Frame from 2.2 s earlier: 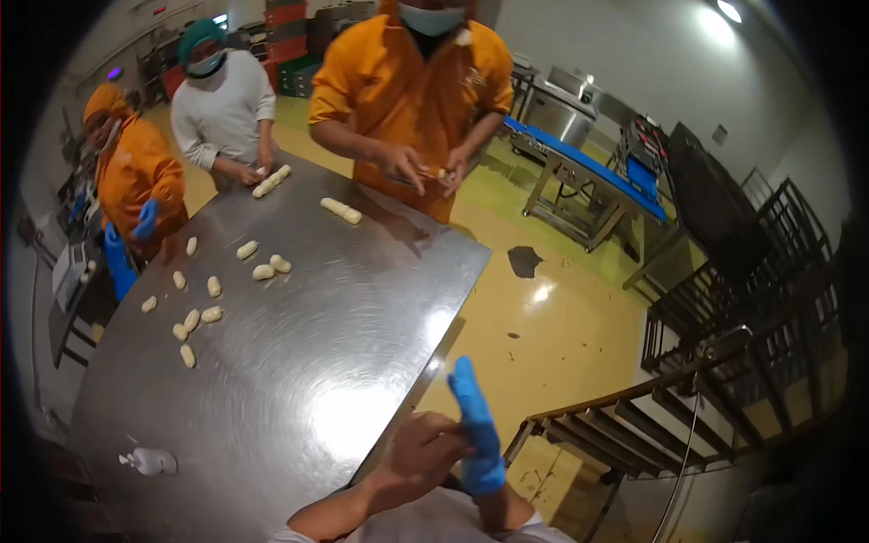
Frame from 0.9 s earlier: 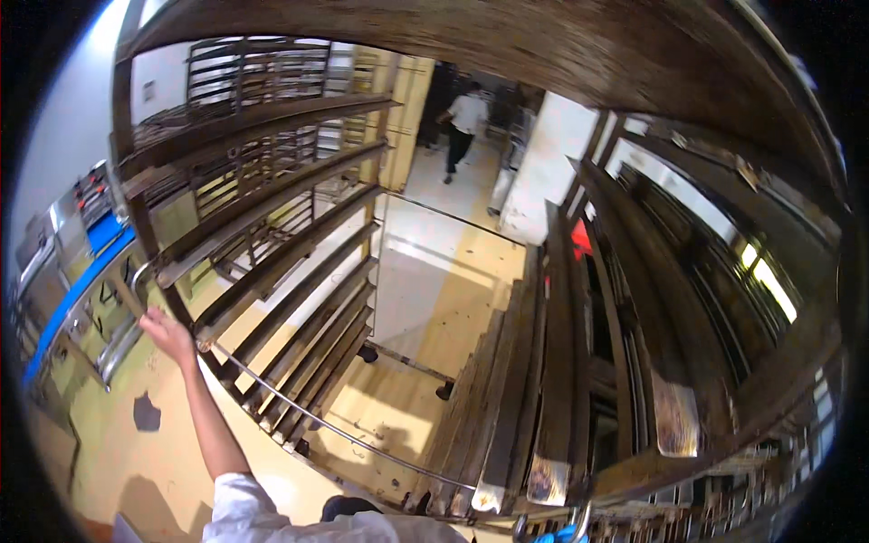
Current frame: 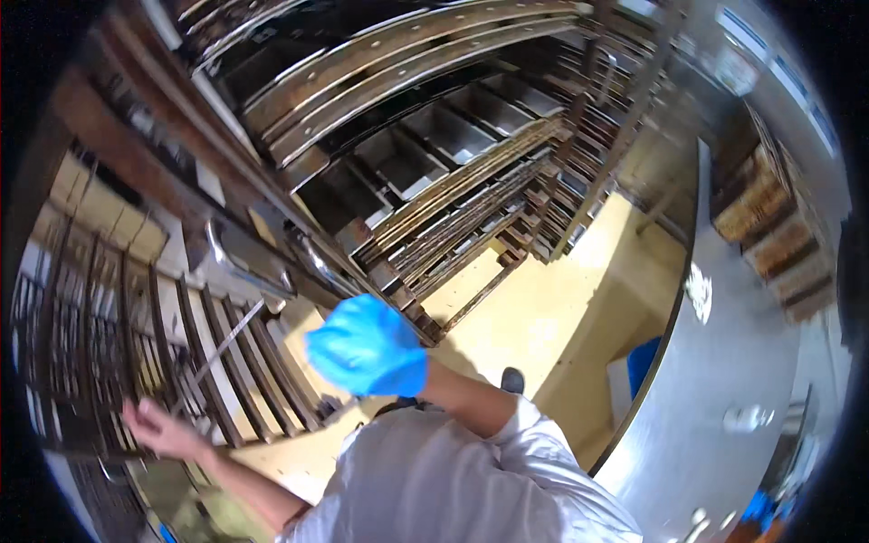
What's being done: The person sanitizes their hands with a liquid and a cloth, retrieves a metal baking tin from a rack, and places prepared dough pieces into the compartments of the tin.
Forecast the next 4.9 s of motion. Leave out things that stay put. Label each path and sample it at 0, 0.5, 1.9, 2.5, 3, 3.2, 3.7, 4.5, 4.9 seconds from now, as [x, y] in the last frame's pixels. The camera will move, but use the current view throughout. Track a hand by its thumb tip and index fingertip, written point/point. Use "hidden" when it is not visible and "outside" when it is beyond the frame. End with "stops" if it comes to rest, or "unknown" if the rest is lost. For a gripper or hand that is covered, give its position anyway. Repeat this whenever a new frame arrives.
empty metal rolling rack: [190, 319] [196, 346] [204, 354] [228, 353] [215, 359] [222, 339] [179, 335] [214, 381] [199, 356]
left hand: [143, 402]/[129, 402] [242, 259]/[226, 265] [266, 265]/[265, 289] [238, 285]/[262, 285] [258, 276]/[257, 282] [231, 298]/[255, 297] [232, 301]/[267, 298] [181, 301]/[213, 308] [184, 271]/[184, 277]
right hand: [324, 352]/[340, 348] [376, 246]/[367, 221] [399, 274]/[395, 268] [395, 305]/[403, 298] [403, 325]/[405, 321] [399, 323]/[404, 321] [390, 316]/[392, 314] [364, 347]/[370, 340] [505, 88]/[501, 90]

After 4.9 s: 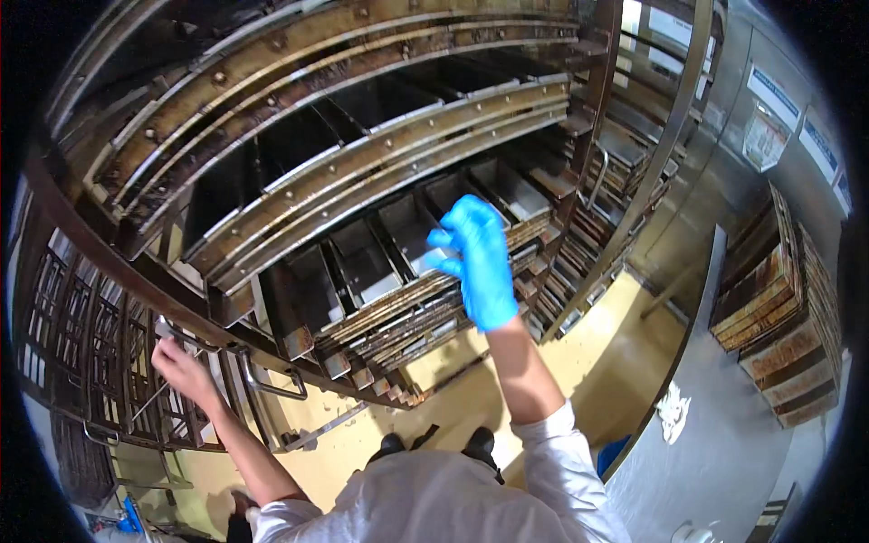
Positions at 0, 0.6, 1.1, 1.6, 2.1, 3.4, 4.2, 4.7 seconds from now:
empty metal rolling rack: [183, 387] [239, 408] stops
stack of five-compartment metal baking tins: hidden hidden hidden [445, 345] [455, 324] [521, 387] outside outside
left hand: [164, 344]/[166, 344] [289, 209]/[256, 196] [116, 118]/[89, 114] [405, 431]/[409, 431] [415, 429]/[416, 424] [411, 395]/[433, 402] outside outside
right hand: [453, 217]/[462, 207] [478, 87]/[504, 77] outside [512, 379]/[513, 380] [463, 312]/[484, 317] [509, 434]/[541, 443] outside outside

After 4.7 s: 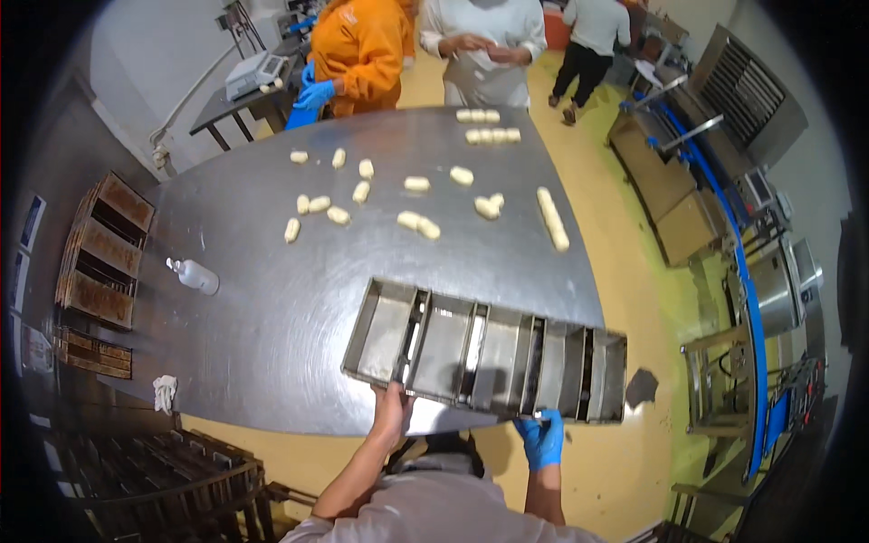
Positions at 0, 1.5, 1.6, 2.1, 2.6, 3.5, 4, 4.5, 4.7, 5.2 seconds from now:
stack of five-compartment metal baking tins: [489, 356] hidden hidden hidden hidden [504, 342] stops
stack of five-compartment metal baking tins: hidden outside outside outside [280, 520] [221, 484] [255, 411] [232, 394] [208, 374] [190, 353]
white cloth: [164, 392] [164, 392] [164, 392] [164, 392] [164, 392] [164, 392] [164, 392] [164, 392] [164, 392] [186, 395]
left hand: [399, 385]/[397, 376] outside outside outside outside outside [201, 481]/[206, 487] [173, 420]/[179, 433] [159, 382]/[164, 396] [176, 396]/[175, 389]
right hand: [546, 411]/[539, 412] outside/[314, 529] outside/[308, 538] outside [312, 514]/[310, 501] [253, 502]/[251, 483] [273, 440]/[279, 451] [269, 419]/[269, 422] [248, 407]/[248, 408] [192, 372]/[192, 377]

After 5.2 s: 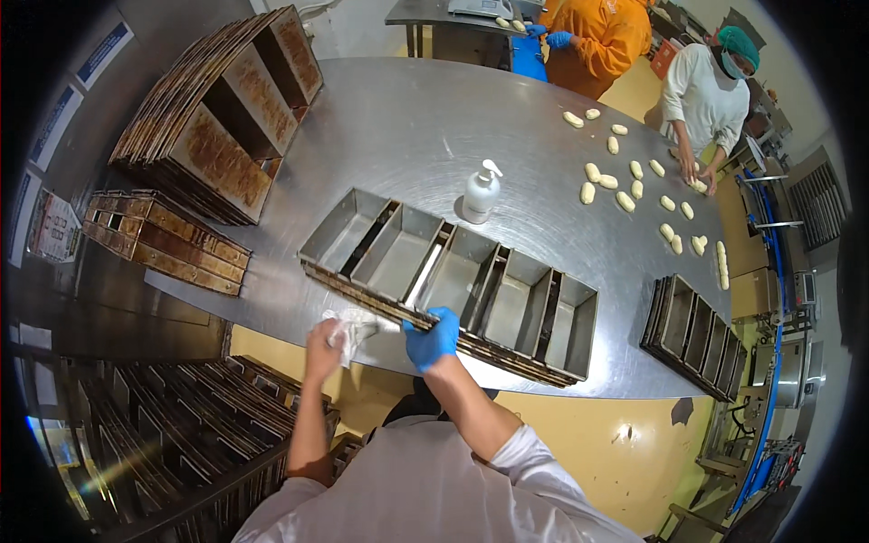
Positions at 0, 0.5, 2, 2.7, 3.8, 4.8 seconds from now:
stack of five-compartment metal baking tins: [451, 285] [423, 271] stops
white cloth: [350, 331] [340, 348] [671, 375] [590, 321] [626, 327] [626, 327]
left hand: [338, 333]/[335, 321] [328, 346]/[328, 337] [659, 377]/[665, 364] [582, 331]/[576, 303] [781, 390]/[784, 368] [753, 310]/[750, 285]
right hand: [427, 309]/[426, 315] [378, 284]/[362, 279] [682, 404]/[670, 382] [629, 385]/[632, 358] [777, 385]/[770, 372] [736, 250]/[727, 250]

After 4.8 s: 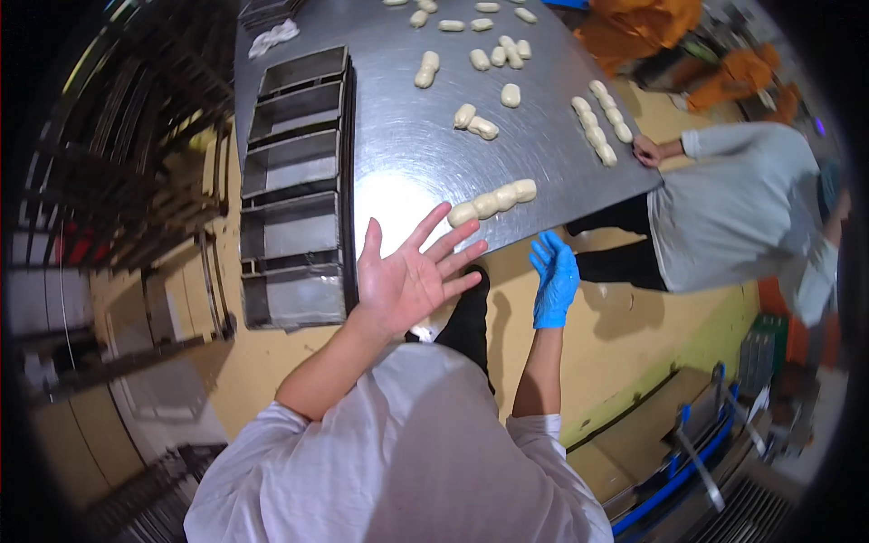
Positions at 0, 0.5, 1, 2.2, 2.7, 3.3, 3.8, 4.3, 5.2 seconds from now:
row of joined dough pieces: [493, 202] [490, 209] [487, 212] [307, 301] [317, 293] [302, 294] [294, 295] [304, 291] [304, 291]
left hand: [379, 214]/[451, 207] [473, 244]/[443, 205] [491, 228]/[478, 199] [306, 315]/[304, 289] [301, 304]/[305, 283] [279, 301]/[282, 289] [257, 293]/[255, 292] [267, 268]/[268, 264] [571, 146]/[592, 119]
right hand: [565, 251]/[551, 238] [524, 220]/[522, 174] [504, 223]/[487, 194] [322, 308]/[315, 287] [336, 307]/[321, 279] [332, 296]/[326, 283] [342, 290]/[337, 277] [403, 287]/[402, 276] [582, 159]/[611, 145]

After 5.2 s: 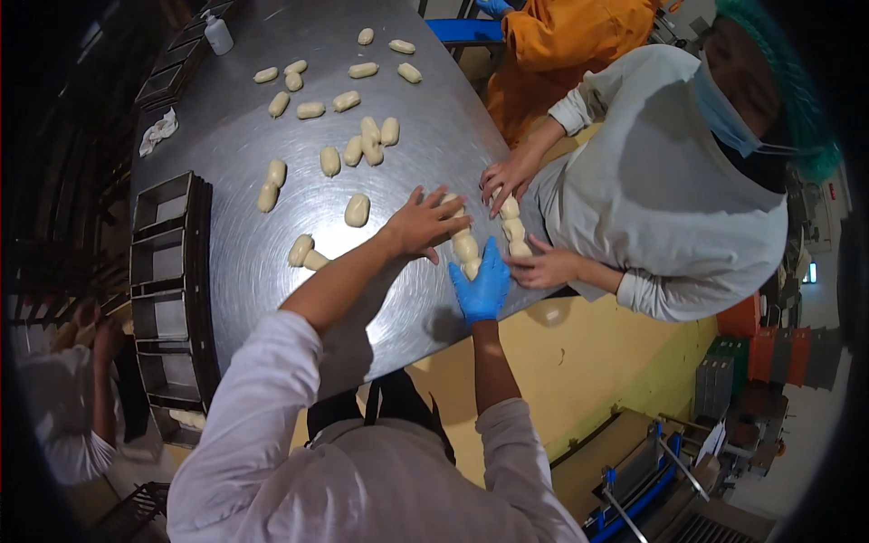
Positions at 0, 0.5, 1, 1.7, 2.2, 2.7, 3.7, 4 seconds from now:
row of joined dough pieces: [463, 240] [458, 241] [442, 257] [151, 385] [167, 379] [175, 376] [161, 378] [167, 382]
left hand: [435, 255]/[463, 217] [447, 250]/[465, 235] [438, 261]/[443, 245] [176, 393]/[168, 375] [183, 370]/[187, 359] [179, 371]/[184, 363] [146, 409]/[134, 386] [174, 392]/[169, 375]
right hand: [451, 266]/[493, 240] [452, 253]/[470, 238] [440, 264]/[452, 251] [182, 390]/[173, 371] [201, 381]/[189, 359] [215, 372]/[210, 358] [199, 371]/[195, 363] [272, 345]/[283, 332]

